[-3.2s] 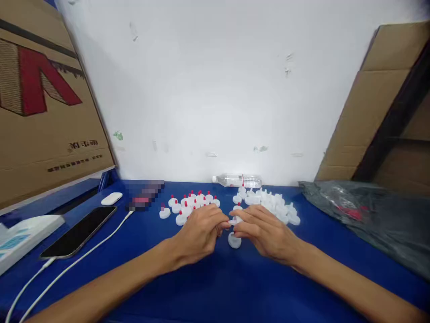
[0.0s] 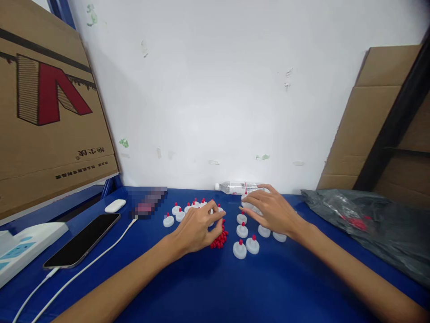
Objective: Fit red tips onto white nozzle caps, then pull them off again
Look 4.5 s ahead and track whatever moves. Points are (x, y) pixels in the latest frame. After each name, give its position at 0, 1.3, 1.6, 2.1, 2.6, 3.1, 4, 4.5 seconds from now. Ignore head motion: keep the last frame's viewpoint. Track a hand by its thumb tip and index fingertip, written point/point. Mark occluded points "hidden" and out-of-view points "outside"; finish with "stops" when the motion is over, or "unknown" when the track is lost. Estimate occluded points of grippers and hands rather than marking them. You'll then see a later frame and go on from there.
white nozzle cap: (247, 205) (240, 221) (240, 222) (239, 224) (233, 226) (231, 229) (253, 223) (259, 240)
small red tip: (222, 214) (229, 223) (230, 222) (232, 219) (228, 222) (225, 226) (248, 229) (260, 231)
left hand: (219, 220)/(228, 215) (227, 224)/(233, 222) (226, 222)/(233, 223) (231, 229)/(233, 215) (234, 242)/(241, 215) (233, 249)/(237, 229) (213, 220)/(232, 205) (212, 220)/(233, 210)
right hand: (244, 210)/(242, 205) (242, 226)/(233, 215) (242, 229)/(233, 218) (240, 230)/(231, 221) (243, 234)/(232, 232) (241, 238)/(230, 238) (253, 211)/(256, 214) (256, 211)/(262, 217)

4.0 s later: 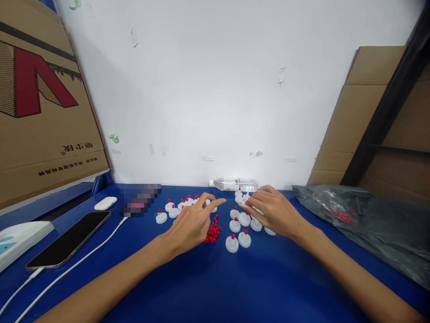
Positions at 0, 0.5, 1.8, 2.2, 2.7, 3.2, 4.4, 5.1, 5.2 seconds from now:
white nozzle cap: (245, 218) (251, 234) stops
white nozzle cap: hidden hidden (261, 219) (263, 216) (263, 214) (259, 202) (236, 218) (233, 220) (232, 220)
small red tip: (239, 224) (252, 226) stops
small red tip: hidden hidden hidden hidden (222, 234) (220, 220) (224, 218) stops
left hand: (206, 216)/(225, 200) (205, 216)/(226, 205) (221, 234)/(222, 231) (223, 237)/(225, 234) (222, 236)/(225, 235) (222, 224)/(223, 222) (223, 220)/(223, 217) (226, 217)/(221, 231) (226, 217)/(220, 232)
right hand: (245, 207)/(248, 210) (248, 206)/(254, 212) (259, 233)/(255, 224) (258, 228)/(254, 220) (255, 227)/(252, 217) (251, 205)/(246, 196) (236, 227)/(228, 209) stops

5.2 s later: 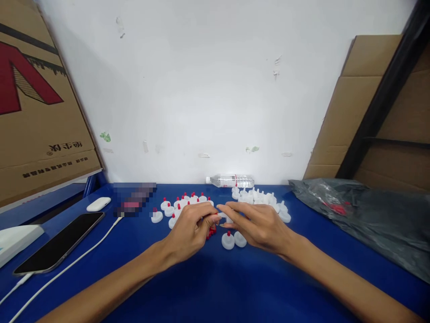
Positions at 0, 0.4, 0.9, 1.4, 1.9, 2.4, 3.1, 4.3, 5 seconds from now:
white nozzle cap: (227, 217) (231, 209) (247, 207) (243, 219) stops
white nozzle cap: hidden hidden hidden hidden (263, 219) (260, 204) (231, 213) (228, 213) (239, 204)
small red tip: (218, 215) (223, 210) (246, 201) (245, 212) stops
small red tip: hidden hidden hidden hidden (214, 222) (220, 214) (217, 212) (222, 214) (237, 197)
left hand: (221, 215)/(215, 230) (221, 218)/(222, 217) (214, 233)/(216, 230) (218, 232)/(217, 233) (217, 225)/(218, 226) (216, 220)/(225, 213) (214, 214)/(222, 205) (219, 217)/(222, 217) (218, 228)/(218, 223)
right hand: (231, 222)/(222, 209) (235, 210)/(227, 204) (245, 205)/(248, 204) (245, 207)/(245, 206) (261, 223)/(260, 217) (259, 209)/(253, 202) (232, 219)/(227, 214) (233, 221)/(233, 225) (239, 208)/(232, 205)

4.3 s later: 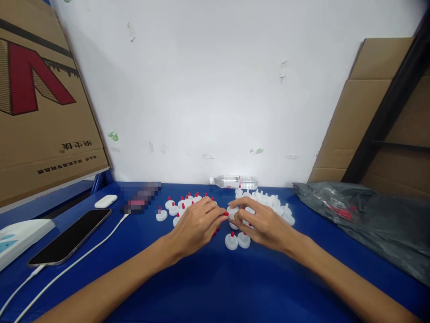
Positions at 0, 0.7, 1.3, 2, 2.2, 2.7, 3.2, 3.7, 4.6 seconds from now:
white nozzle cap: (232, 214) (243, 205) (244, 208) stops
white nozzle cap: hidden hidden hidden (257, 192) (253, 195) (249, 197) (245, 197) (236, 213) (232, 216)
small red tip: (226, 214) (241, 198) (243, 200) stops
left hand: (224, 217)/(226, 217) (222, 228)/(222, 223) (220, 228)/(221, 230) (219, 222)/(222, 223) (220, 222)/(226, 221) (220, 222)/(226, 221) (221, 219)/(226, 220) (223, 217)/(223, 217) (221, 213)/(224, 220)
right hand: (237, 221)/(237, 225) (243, 208)/(235, 206) (255, 200)/(254, 200) (256, 195)/(255, 195) (253, 197)/(251, 195) (249, 201)/(243, 200) (245, 206)/(236, 194) (238, 218)/(230, 210) (233, 224)/(224, 208)

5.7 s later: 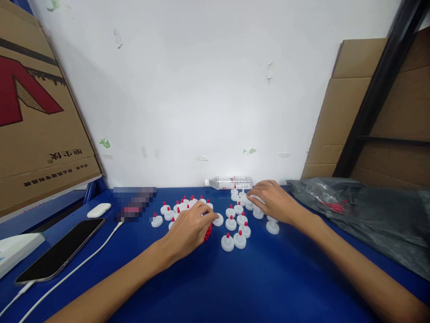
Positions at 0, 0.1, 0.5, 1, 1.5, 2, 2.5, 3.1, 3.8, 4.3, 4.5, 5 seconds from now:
white nozzle cap: (218, 220) (218, 221) (220, 230) stops
white nozzle cap: hidden hidden hidden hidden (253, 190) (252, 192) (250, 193) (245, 194) (229, 215) (229, 216) (229, 216) (225, 217)
small red tip: hidden hidden hidden hidden hidden hidden (212, 226) (213, 223) (215, 211) (217, 215) (218, 215) (216, 218)
left hand: (208, 221)/(218, 220) (208, 222)/(220, 222) (215, 223)/(224, 215) (213, 226)/(214, 224) (214, 230)/(214, 226) (211, 227)/(211, 230) (212, 228)/(212, 231) (213, 224)/(212, 228) (213, 215)/(218, 207) (216, 216)/(220, 214) (216, 215)/(220, 212) (214, 217)/(217, 228)
right hand: (250, 197)/(247, 197) (250, 199)/(247, 198) (252, 201)/(245, 195) (254, 201)/(246, 193) (253, 192)/(247, 188) (252, 192)/(247, 188) (250, 192)/(245, 187) (245, 197)/(239, 189) (228, 226)/(223, 216) (228, 225)/(223, 217) (228, 225)/(225, 221) (228, 224)/(224, 222)

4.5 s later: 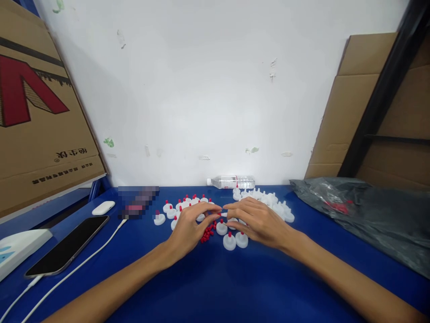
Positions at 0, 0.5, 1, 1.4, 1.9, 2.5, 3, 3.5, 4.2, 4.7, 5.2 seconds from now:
white nozzle cap: (231, 215) (227, 216) (228, 220) (230, 215) (231, 206) (224, 215) (224, 216) (224, 216) (224, 216) hidden hidden
white nozzle cap: hidden hidden hidden hidden hidden hidden hidden (257, 198) (251, 192) (229, 213) (227, 216)
left hand: (218, 214)/(222, 211) (216, 216)/(219, 227) (217, 217)/(217, 231) (217, 214)/(221, 220) (206, 215)/(209, 218) (204, 218)/(206, 223) (207, 214)/(208, 217) (208, 214)/(210, 215) (209, 212)/(214, 211) (214, 214)/(218, 212) (217, 215)/(219, 212)
right hand: (230, 224)/(227, 220) (230, 223)/(226, 221) (231, 226)/(230, 232) (234, 218)/(224, 219) (248, 207)/(228, 198) (230, 225)/(219, 213) (255, 190)/(251, 192) (253, 202)/(253, 203) (247, 194)/(245, 187) (232, 219)/(220, 206) (229, 224)/(220, 209)

